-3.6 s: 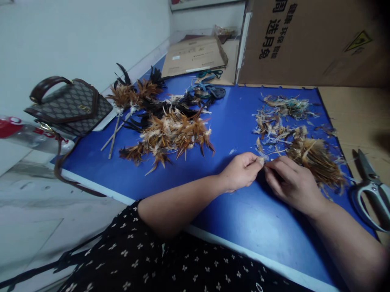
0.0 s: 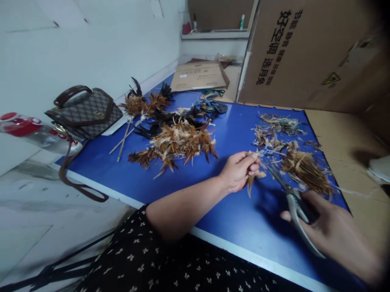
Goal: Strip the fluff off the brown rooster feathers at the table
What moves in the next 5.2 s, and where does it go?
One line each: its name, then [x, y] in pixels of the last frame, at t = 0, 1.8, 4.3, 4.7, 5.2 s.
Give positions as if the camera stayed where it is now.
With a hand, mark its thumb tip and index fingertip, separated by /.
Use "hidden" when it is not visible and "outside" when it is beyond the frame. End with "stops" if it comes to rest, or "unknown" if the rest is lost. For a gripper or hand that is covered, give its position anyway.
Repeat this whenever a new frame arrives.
silver-handled scissors: [292, 199] [282, 193] [355, 194] stops
tied brown feather bunch: [253, 172] [252, 175] [224, 149] [205, 140] [201, 135]
left hand: [263, 152]/[254, 160] [266, 163]/[257, 165] [246, 156]/[249, 154] [226, 138]/[224, 133] [218, 131]/[211, 128]
right hand: [282, 212]/[297, 205] [271, 204]/[288, 207] unknown

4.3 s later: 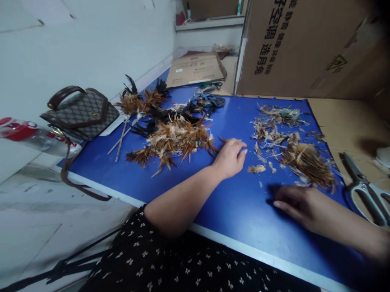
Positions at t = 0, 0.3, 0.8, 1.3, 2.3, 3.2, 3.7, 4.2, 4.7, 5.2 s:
tied brown feather bunch: [221, 144] [202, 136] [198, 131] [192, 128] [187, 132] [196, 133] stops
large bundle of tan feathers: [308, 162] [308, 162] [308, 162] [308, 162] [308, 162] [308, 162] [303, 154] [304, 154] [322, 154] [331, 153]
left hand: [244, 150]/[247, 147] [224, 133]/[221, 127] [215, 126]/[208, 123] [201, 123]/[199, 124] [196, 124]/[194, 124] [251, 152]/[256, 153] [257, 159]/[261, 159] [253, 156]/[257, 157] [271, 114]/[270, 118] [274, 115]/[271, 119]

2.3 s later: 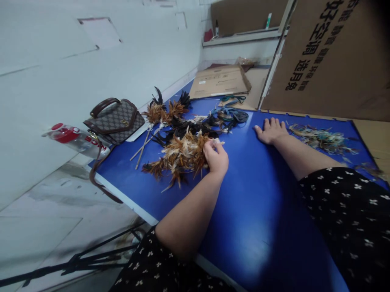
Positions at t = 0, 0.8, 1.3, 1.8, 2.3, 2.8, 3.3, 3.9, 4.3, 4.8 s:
tied brown feather bunch: [206, 148] [216, 151] stops
small bunch of brown feathers: hidden hidden hidden hidden hidden hidden [316, 125] [355, 204] [357, 209] [323, 159]
large bundle of tan feathers: [362, 210] [362, 210] [352, 197] [357, 199] outside outside outside outside outside [376, 202]
left hand: [216, 141]/[214, 140] [281, 185]/[286, 187] [289, 196]/[294, 197] [283, 190]/[287, 191] [306, 139]/[304, 143] [307, 138]/[303, 142] [319, 125]/[313, 130] [371, 215]/[347, 209] [373, 209]/[350, 207] [339, 159]/[317, 159]
right hand: [254, 126]/[266, 120] [275, 192]/[267, 180] [342, 211]/[352, 211] [349, 217]/[353, 226] [349, 224]/[353, 229] [358, 229]/[355, 238] [358, 226]/[356, 234] [359, 215]/[348, 210] [358, 218]/[350, 223] [357, 207]/[343, 208]

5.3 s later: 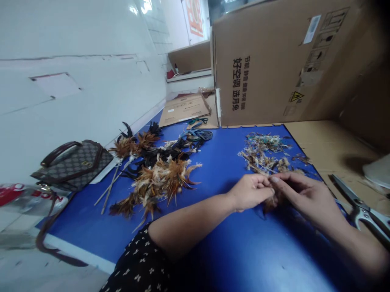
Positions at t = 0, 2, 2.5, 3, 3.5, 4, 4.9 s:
small bunch of brown feathers: [270, 197] [245, 204] [246, 204] [245, 204] [253, 205] [253, 204] [260, 220]
large bundle of tan feathers: [286, 175] [282, 179] [284, 181] [286, 188] [288, 187] [286, 192] [283, 189]
left hand: [278, 193]/[270, 191] [251, 189]/[246, 192] [252, 190]/[246, 193] [250, 189]/[244, 191] [256, 195]/[251, 198] [255, 196]/[253, 198] [270, 212]/[263, 215]
right hand: [270, 181]/[269, 181] [270, 190]/[268, 189] [272, 195]/[272, 192] [297, 195]/[298, 196] [275, 208]/[273, 208] [260, 220]/[260, 226] [272, 206]/[272, 206]

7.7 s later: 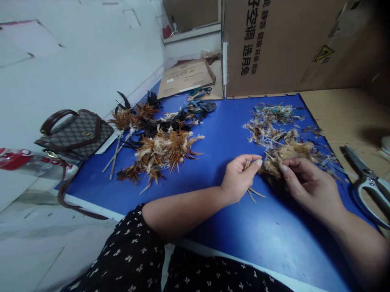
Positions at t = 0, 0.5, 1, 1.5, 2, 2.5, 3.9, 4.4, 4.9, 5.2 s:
small bunch of brown feathers: [252, 177] [259, 174] [258, 183] [257, 184] [248, 177] [245, 182] [250, 179] [251, 182] [252, 185] [253, 187]
left hand: [265, 159]/[260, 159] [269, 152]/[266, 159] [260, 155]/[258, 169] [267, 165]/[264, 169] [252, 154]/[250, 160] [246, 153]/[245, 163] [264, 163]/[253, 164] unknown
right hand: [279, 168]/[281, 168] [276, 172]/[276, 170] [278, 170]/[277, 169] [271, 176]/[268, 176] [277, 170]/[277, 170] [292, 164]/[289, 160] [297, 162]/[299, 163] [269, 177]/[269, 178] [279, 171]/[277, 174] [270, 179]/[266, 178]

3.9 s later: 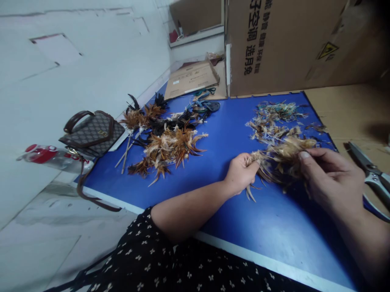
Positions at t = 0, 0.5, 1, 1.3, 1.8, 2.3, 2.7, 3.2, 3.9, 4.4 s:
small bunch of brown feathers: [252, 174] [253, 176] [253, 179] [254, 180] [255, 181] [258, 185] [257, 176] [259, 182] stops
right hand: [297, 156]/[300, 157] [269, 170]/[269, 171] [279, 164]/[277, 167] [270, 173]/[267, 172] [276, 169]/[272, 168] [274, 168]/[274, 170] [278, 168]/[278, 167] [270, 172]/[267, 168] [268, 171]/[265, 162] [270, 172]/[264, 160]

